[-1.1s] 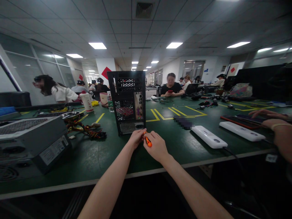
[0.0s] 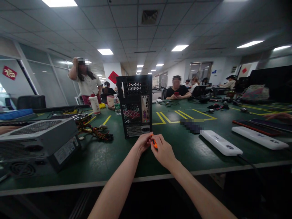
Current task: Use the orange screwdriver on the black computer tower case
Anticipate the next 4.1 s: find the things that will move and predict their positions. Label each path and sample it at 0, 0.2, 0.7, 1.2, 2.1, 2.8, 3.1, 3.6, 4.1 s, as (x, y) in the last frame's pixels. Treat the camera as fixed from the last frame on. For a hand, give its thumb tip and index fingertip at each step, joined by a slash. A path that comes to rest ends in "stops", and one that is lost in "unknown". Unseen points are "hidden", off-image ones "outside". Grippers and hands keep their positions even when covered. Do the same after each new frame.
orange and black screwdriver: (154, 143) (158, 139) (156, 140) (155, 139) (159, 138) (154, 146) (156, 141) (157, 141) (153, 142)
right hand: (153, 144)/(152, 139) (156, 140)/(156, 137) (154, 141)/(154, 137) (154, 141)/(152, 137) (159, 140)/(157, 137) (155, 147)/(151, 146) (156, 143)/(152, 141) (155, 142)/(154, 137) (152, 144)/(151, 140)

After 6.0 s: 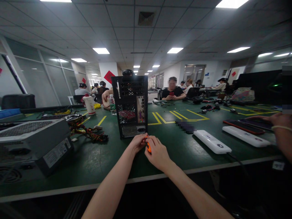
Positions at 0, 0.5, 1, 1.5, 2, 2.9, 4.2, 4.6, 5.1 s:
orange and black screwdriver: (148, 145) (149, 145) (149, 145) (151, 143) (150, 145) (152, 141) (148, 142) (150, 138) (151, 138)
left hand: (148, 134)/(147, 137) (148, 134)/(147, 137) (149, 134)/(149, 137) (148, 133)/(148, 136) (144, 135)/(144, 132) stops
right hand: (147, 147)/(146, 142) (149, 146)/(147, 143) (148, 145)/(148, 144) (150, 143)/(149, 141) (150, 146)/(147, 145) (152, 141)/(150, 139) (150, 145)/(147, 140) (151, 142)/(149, 136) (152, 142)/(149, 136)

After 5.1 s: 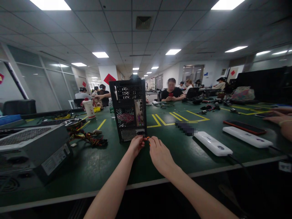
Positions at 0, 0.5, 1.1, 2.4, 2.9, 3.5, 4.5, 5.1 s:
left hand: (144, 137)/(143, 136) (144, 137)/(143, 136) (144, 137)/(143, 136) (143, 137)/(143, 136) (148, 138)/(150, 139) (148, 137)/(147, 142) (145, 137)/(145, 137) (142, 139)/(143, 136)
right hand: (151, 146)/(148, 140) (151, 148)/(148, 143) (151, 148)/(148, 143) (149, 149)/(150, 144) (150, 150)/(146, 146) (147, 153)/(144, 147) (148, 149)/(149, 145) (149, 148)/(152, 146)

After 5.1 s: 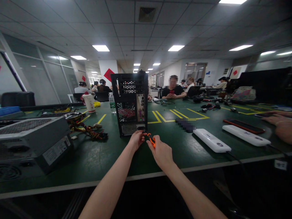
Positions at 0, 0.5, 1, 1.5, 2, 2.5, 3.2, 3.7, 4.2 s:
right hand: (149, 142)/(153, 140) (152, 144)/(150, 141) (149, 145)/(148, 139) (149, 142)/(148, 140) (148, 143)/(146, 139) (148, 144)/(147, 138) (149, 144)/(149, 138) (150, 143)/(148, 135) (150, 138)/(150, 131)

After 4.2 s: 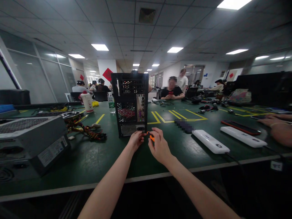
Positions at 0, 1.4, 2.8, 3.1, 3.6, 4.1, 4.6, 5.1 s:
right hand: (150, 139)/(150, 132) (150, 140)/(150, 132) (152, 139)/(151, 132) (151, 138)/(152, 132) (151, 139)/(150, 135) (150, 140)/(149, 135) (149, 142)/(148, 139) (149, 141)/(148, 139)

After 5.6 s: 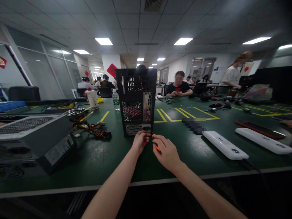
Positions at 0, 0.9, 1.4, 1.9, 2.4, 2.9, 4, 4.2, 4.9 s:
orange and black screwdriver: (156, 144) (156, 139) (157, 139) (158, 139) (158, 140) (160, 137) (159, 142) (158, 142) (159, 140)

